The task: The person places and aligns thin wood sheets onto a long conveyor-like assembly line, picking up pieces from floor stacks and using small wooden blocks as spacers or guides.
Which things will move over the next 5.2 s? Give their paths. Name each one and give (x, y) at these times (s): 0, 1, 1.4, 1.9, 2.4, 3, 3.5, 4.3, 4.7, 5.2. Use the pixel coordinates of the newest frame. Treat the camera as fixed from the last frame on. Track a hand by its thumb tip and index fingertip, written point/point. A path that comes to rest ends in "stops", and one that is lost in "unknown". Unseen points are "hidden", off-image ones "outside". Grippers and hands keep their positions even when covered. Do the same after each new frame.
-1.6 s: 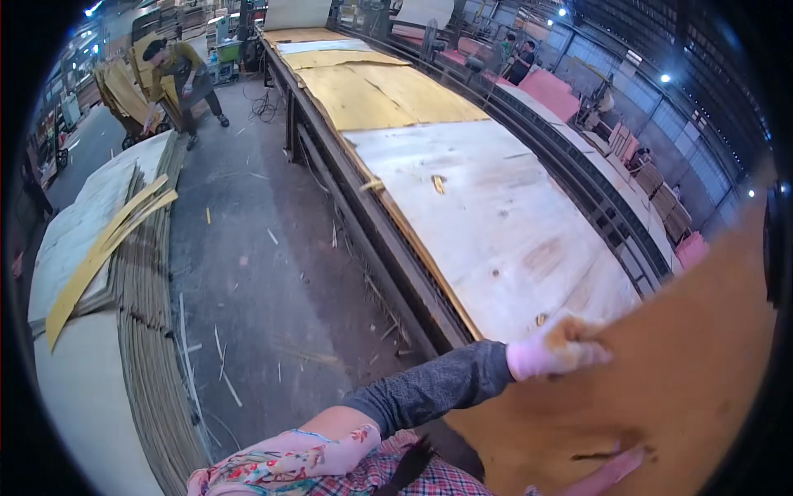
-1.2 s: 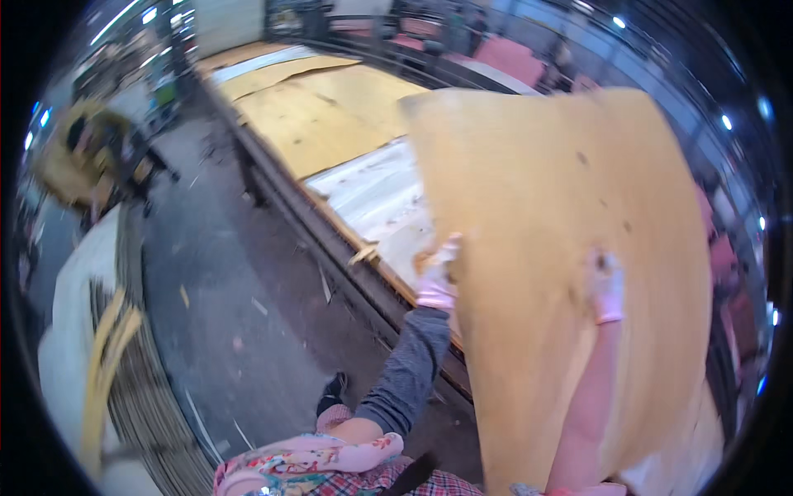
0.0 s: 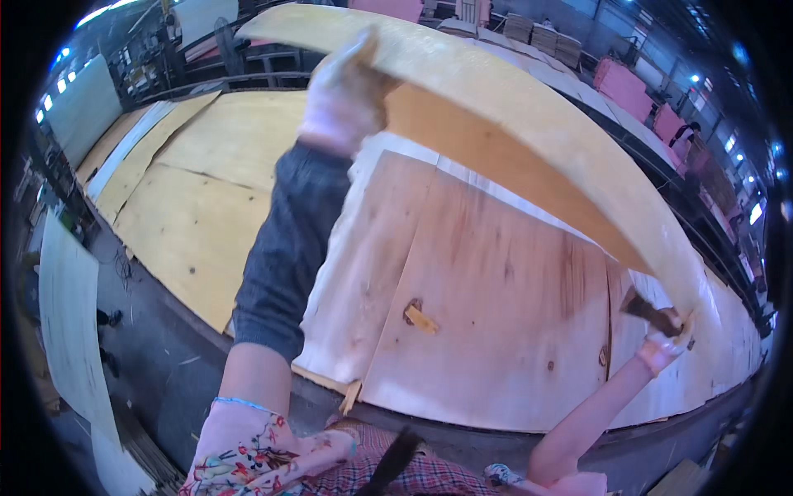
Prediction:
large yellow veneer sheet: (508, 136) (429, 170) (427, 173) (447, 175) (566, 260) stops
small dark knife: (650, 312) (500, 307) (495, 306) (487, 306) (481, 345) outside outside outside hidden hidden
left hand: (354, 63)/(364, 46) (338, 226)/(335, 226) (334, 236)/(331, 235) (332, 233)/(327, 236) (323, 225)/(330, 240) (497, 458)/(521, 440) (516, 473)/(525, 457) outside unknown
right hand: (683, 312)/(680, 295) (526, 284)/(520, 288) (520, 284)/(517, 291) (517, 287)/(511, 291) (498, 311)/(489, 322) outside outside unknown

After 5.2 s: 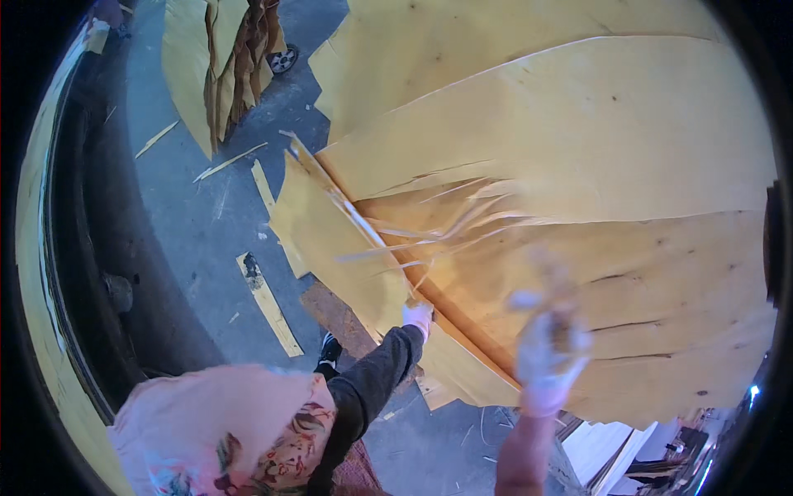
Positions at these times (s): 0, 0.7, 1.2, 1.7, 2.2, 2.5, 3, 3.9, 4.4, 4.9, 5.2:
cracked yellow veneer sheet: (384, 291) (354, 378) (333, 395) (410, 473) outside outside outside outside outside outside outside
small dark knife: (560, 325) (567, 134) outside outside outside outside outside outside outside hidden hidden
left hand: (427, 304)/(420, 304) (334, 403)/(330, 401) (302, 414)/(306, 412) (373, 476)/(375, 471) outside outside outside outside outside stops
right hand: (529, 296)/(542, 274) (556, 142)/(564, 116) (417, 489)/(404, 486) outside outside unknown

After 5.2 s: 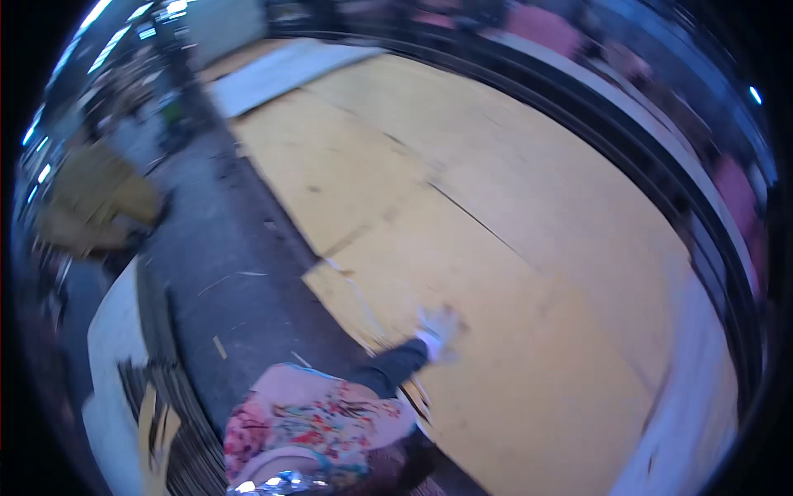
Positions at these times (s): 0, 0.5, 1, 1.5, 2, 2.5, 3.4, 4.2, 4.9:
cracked yellow veneer sheet: (483, 360) (468, 314) (520, 339) stops
small dark knife: hidden hidden outside outside outside (460, 444) (365, 341) (421, 451) outside
long split veneer strip: hidden hidden hidden hidden hidden (426, 430) (426, 430) (418, 414) (361, 480)
left hand: (456, 356)/(464, 328) (458, 370)/(471, 333) (492, 334)/(503, 313) (507, 413)/(539, 402) (524, 432)/(554, 424) (510, 377)/(545, 361) (423, 320)/(464, 322) (421, 317)/(464, 316) (432, 313)/(468, 308)
right hand: (525, 487)/(523, 488) (553, 456)/(554, 464) outside outside outside (493, 439)/(483, 436) (394, 345)/(397, 348) (464, 455)/(463, 449) outside

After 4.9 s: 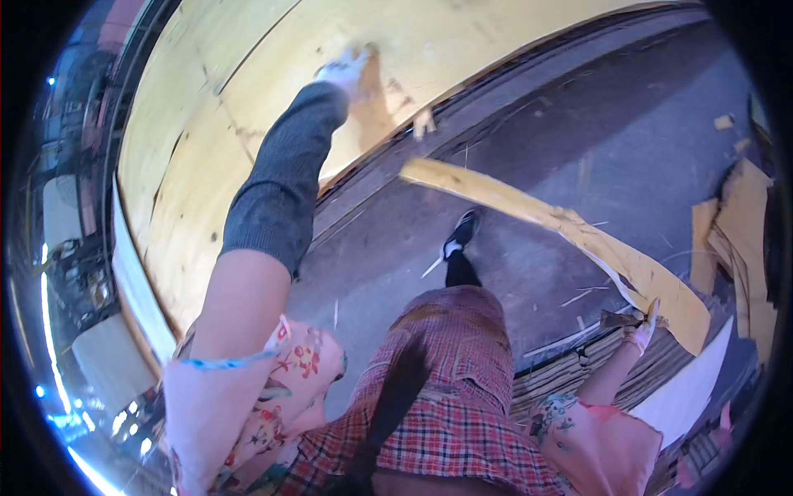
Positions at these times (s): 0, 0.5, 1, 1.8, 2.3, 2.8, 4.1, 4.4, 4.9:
small dark knife: (623, 320) (668, 316) (688, 241) (741, 111) hidden hidden outside outside outside
long split veneer strip: (576, 229) (669, 154) (602, 105) outside (636, 5) (526, 74) (538, 113) stops
left hand: (367, 93)/(367, 51) (520, 269)/(504, 230) (741, 123)/(728, 104) unknown
right hand: (657, 300)/(644, 298) (698, 319)/(694, 310) (724, 247)/(718, 231) unknown

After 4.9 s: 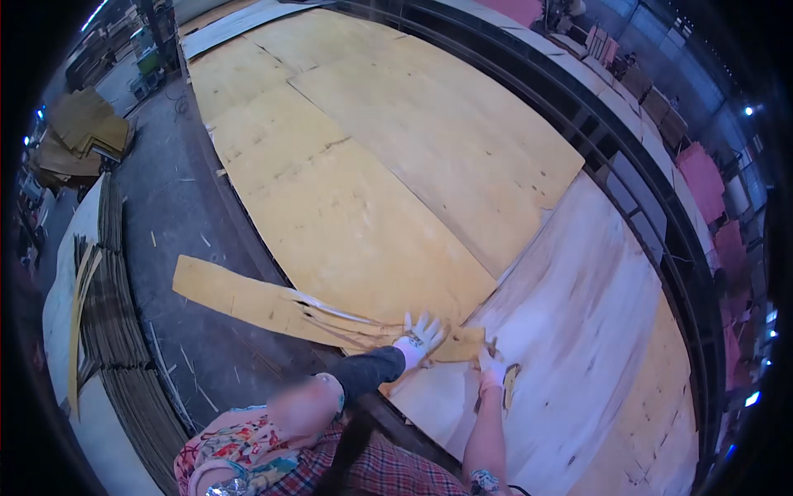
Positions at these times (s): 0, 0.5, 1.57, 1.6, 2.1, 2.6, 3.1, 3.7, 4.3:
small dark knife: (480, 391) (514, 376) (468, 345) (461, 348) (559, 238) (521, 278) (497, 351) (438, 470) outside
long split veneer strip: (328, 320) (338, 324) (374, 331) (373, 331) (393, 292) (372, 305) (435, 381) (458, 427) (504, 473)
small veneer patch: hidden (467, 339) (449, 306) (456, 305) (555, 196) (549, 214) stops
left hand: (432, 362)/(447, 326) (430, 350)/(445, 319) (424, 311)/(424, 309) (431, 307)/(431, 303) (416, 276)/(411, 279) (414, 261)/(407, 269) (442, 368)/(460, 336) (391, 424)/(398, 416) (454, 488)/(476, 472)
right hand: (483, 346)/(487, 347) (494, 350)/(503, 346) (448, 315)/(454, 307) (441, 315)/(446, 307) (548, 215)/(551, 217) (510, 278)/(508, 283) (396, 387)/(398, 382) (502, 464)/(494, 453) (501, 480)/(499, 475)

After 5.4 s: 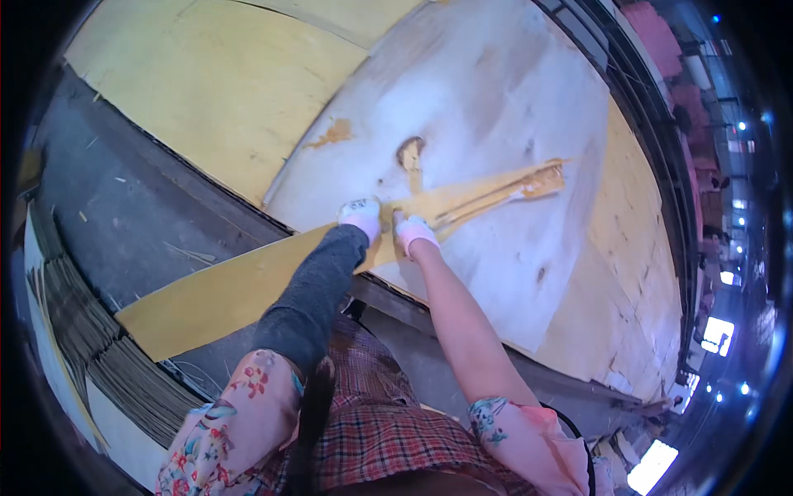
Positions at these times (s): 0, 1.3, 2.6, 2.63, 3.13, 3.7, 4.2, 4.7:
small dark knife: (398, 233) (188, 433) hidden outside outside hidden hidden hidden
long split veneer strip: (347, 246) (204, 464) hidden hidden hidden hidden hidden hidden
left hand: (380, 225)/(371, 213) (210, 478)/(207, 468) outside outside outside outside (446, 423)/(458, 400) (501, 408)/(510, 396)
right hand: (397, 212)/(403, 229) (141, 434)/(132, 415) unknown

